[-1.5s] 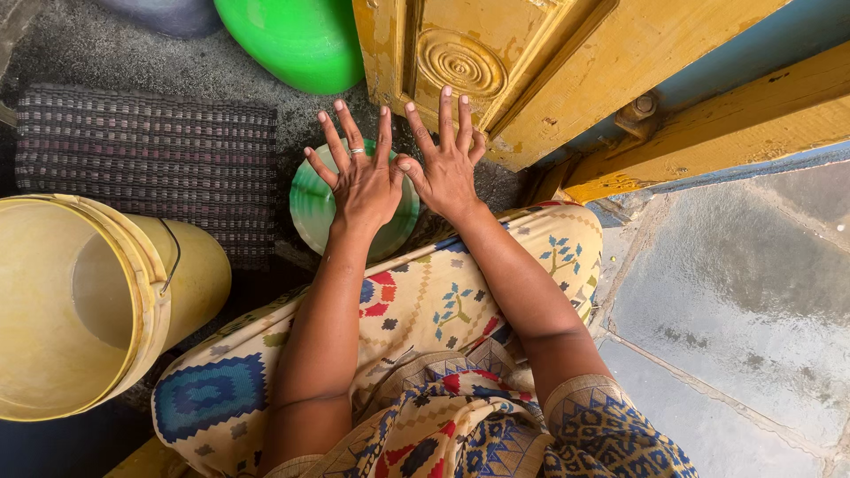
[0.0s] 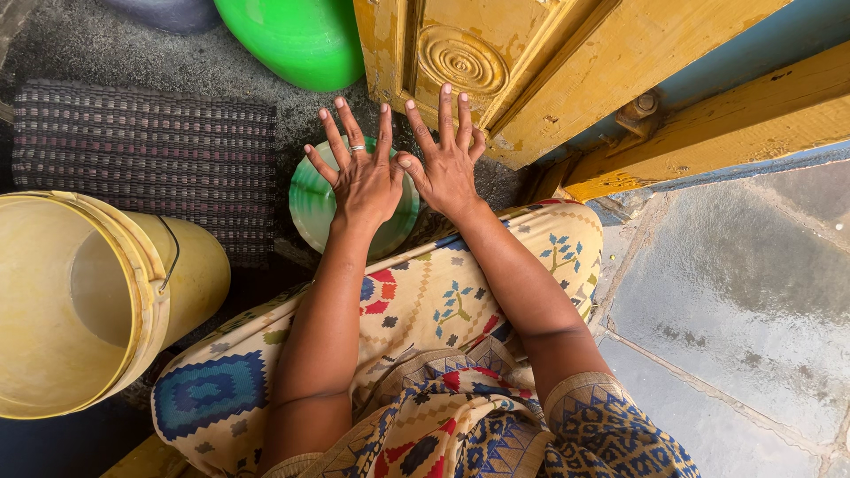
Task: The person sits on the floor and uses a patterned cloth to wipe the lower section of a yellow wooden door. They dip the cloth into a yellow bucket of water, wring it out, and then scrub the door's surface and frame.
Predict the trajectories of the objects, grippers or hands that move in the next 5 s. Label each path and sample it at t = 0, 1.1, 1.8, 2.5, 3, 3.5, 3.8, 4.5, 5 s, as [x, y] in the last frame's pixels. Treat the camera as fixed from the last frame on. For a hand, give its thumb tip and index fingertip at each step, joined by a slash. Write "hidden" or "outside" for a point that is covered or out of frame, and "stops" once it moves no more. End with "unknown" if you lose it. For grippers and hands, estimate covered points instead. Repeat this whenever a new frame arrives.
dark green patterned cloth: hidden [418, 145] [417, 147] [381, 136] [187, 90] outside outside [153, 249] [161, 273]
left hand: [402, 161]/[385, 106] [383, 175]/[383, 122] [394, 182]/[387, 131] [370, 171]/[325, 90] [250, 104]/[241, 76] outside outside [164, 276]/[154, 258] [220, 286]/[217, 276]
right hand: [396, 158]/[409, 106] [437, 162]/[414, 149] [430, 159]/[420, 147] [413, 142]/[393, 111] [178, 22]/outside outside outside [168, 286]/[160, 269] [155, 294]/[151, 274]

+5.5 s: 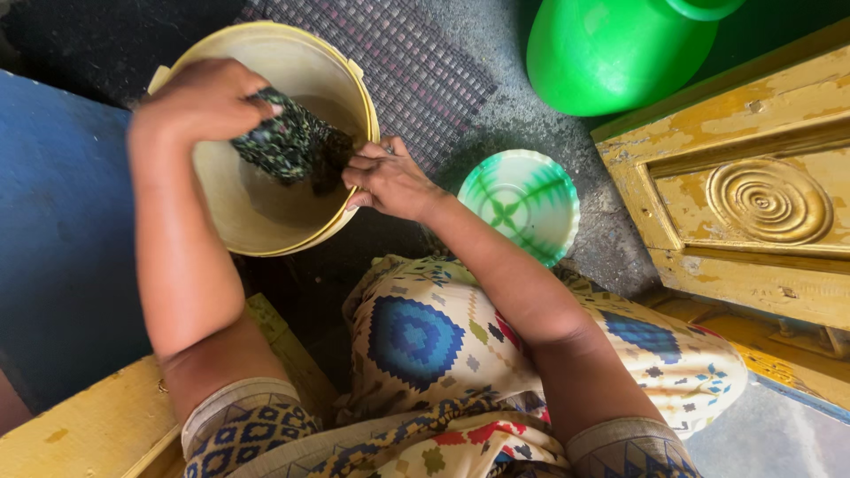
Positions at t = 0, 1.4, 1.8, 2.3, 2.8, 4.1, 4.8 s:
dark green patterned cloth: [292, 139] [328, 150] [273, 121] [230, 128] [323, 137] [308, 135] [334, 114]
left hand: [274, 110]/[266, 90] [310, 149]/[293, 150] [242, 117]/[247, 116] [94, 67]/[131, 104] [322, 198]/[308, 117] [305, 169]/[302, 97] [251, 97]/[300, 118]
right hand: [349, 211]/[353, 188] [357, 216]/[361, 196] [325, 195]/[343, 85] [347, 163]/[335, 117] [344, 156]/[328, 120] [295, 185]/[314, 86] [335, 115]/[345, 85]

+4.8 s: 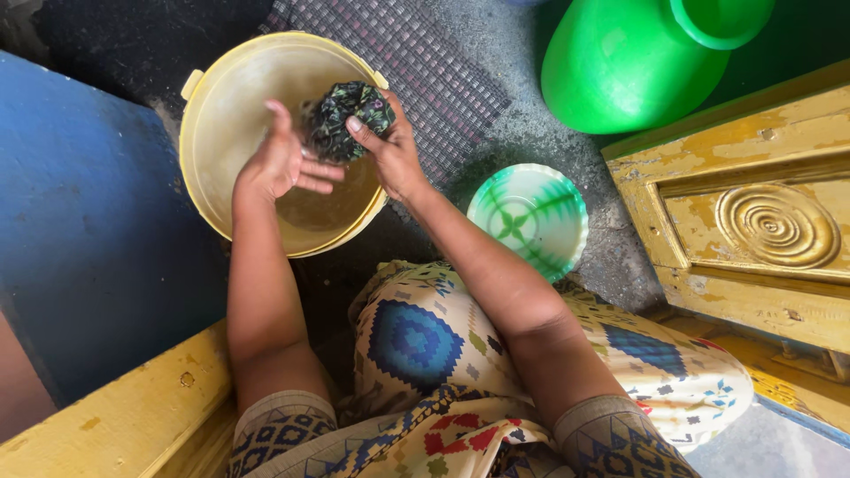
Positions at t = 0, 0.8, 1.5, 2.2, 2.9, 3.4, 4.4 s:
dark green patterned cloth: [349, 119] [326, 146] [323, 140] [318, 172] [331, 163] [338, 153] [324, 164]
left hand: [267, 100]/[310, 122] [327, 193]/[324, 108] [338, 186]/[329, 156] [335, 196]/[332, 149] [326, 195]/[342, 158] [352, 190]/[349, 151] [332, 192]/[341, 169]
right hand: [351, 121]/[360, 92] [314, 145]/[333, 123] [311, 147]/[330, 102] [310, 159]/[309, 139] [322, 174]/[313, 111] [323, 151]/[332, 145] [294, 172]/[303, 148]

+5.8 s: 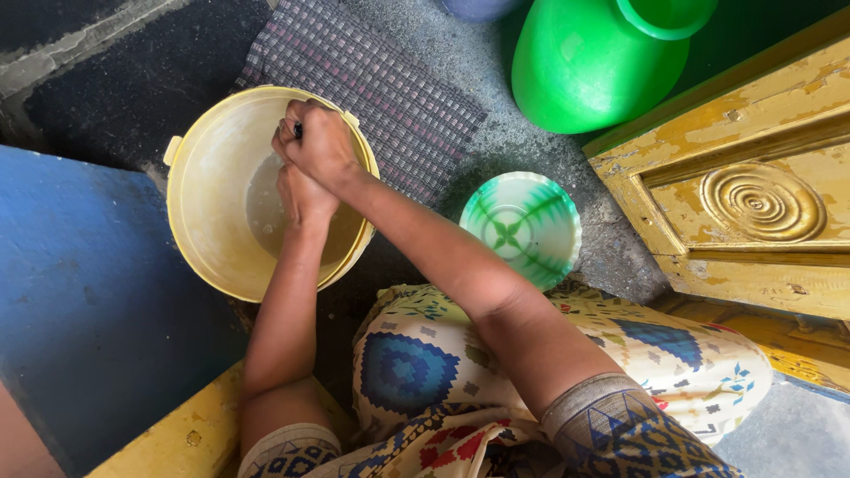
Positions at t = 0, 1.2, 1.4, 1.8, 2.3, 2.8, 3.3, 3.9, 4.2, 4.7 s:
dark green patterned cloth: [297, 138] [275, 149] [275, 147] [281, 148] [288, 150] [296, 151] [238, 224] [306, 164] [587, 238] [631, 243]
left hand: [341, 158]/[293, 133] [327, 162]/[298, 135] [311, 140]/[296, 124] [307, 147]/[298, 133] [311, 155]/[307, 147] [315, 145]/[292, 131] [232, 238]/[212, 232] [352, 194]/[314, 174] [589, 275]/[595, 231] [639, 254]/[645, 221]
right hand: [285, 134]/[295, 133] [275, 149]/[274, 144] [278, 143]/[273, 140] [275, 144]/[271, 141] [271, 150]/[264, 134] [294, 174]/[281, 135] [388, 266]/[371, 223] [475, 272]/[483, 227] [577, 276]/[578, 216] [620, 283]/[639, 266]

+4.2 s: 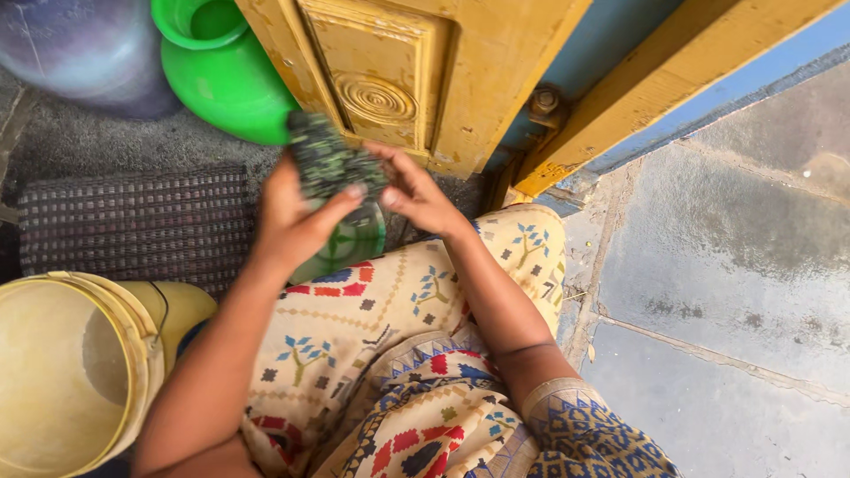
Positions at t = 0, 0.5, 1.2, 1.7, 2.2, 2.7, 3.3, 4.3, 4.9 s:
dark green patterned cloth: [332, 162] [432, 142] [560, 143] [546, 147] [550, 117] [526, 170] [571, 207] [575, 150] [729, 96]
left hand: [358, 192]/[338, 152] [438, 147]/[423, 117] [506, 109]/[459, 62] [527, 173]/[511, 151] [446, 83]/[443, 88] [455, 130]/[439, 113] [520, 217]/[540, 133] [571, 183]/[568, 156] [565, 165]/[565, 117]
right hand: [386, 198]/[368, 148] [455, 181]/[469, 157] [579, 173]/[596, 134] [549, 172]/[573, 138] [657, 175]/[680, 160] [599, 171]/[614, 169] [619, 197]/[633, 196] [573, 174]/[604, 143] [722, 93]/[806, 73]

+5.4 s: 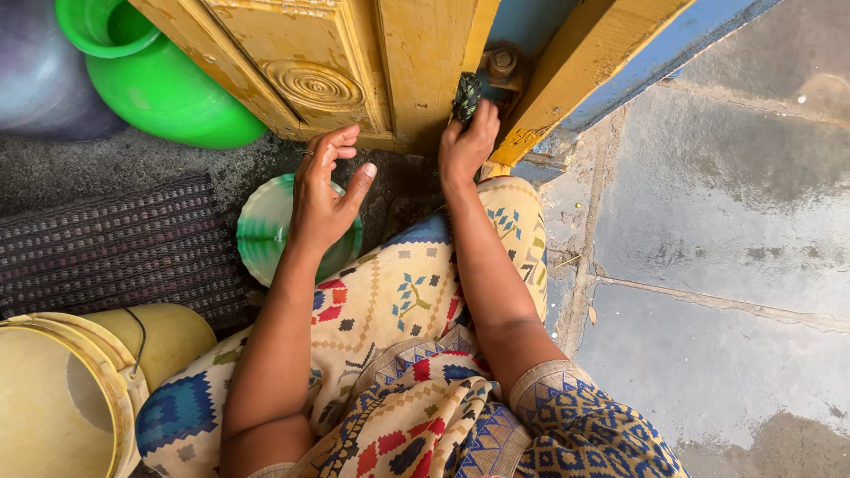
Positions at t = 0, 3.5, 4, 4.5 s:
dark green patterned cloth: [466, 101] [512, 10] outside [464, 17]
left hand: [373, 166]/[355, 131] [356, 113]/[316, 31] [358, 118]/[316, 36] [359, 120]/[318, 30]
right hand: [463, 123]/[482, 99] outside outside outside

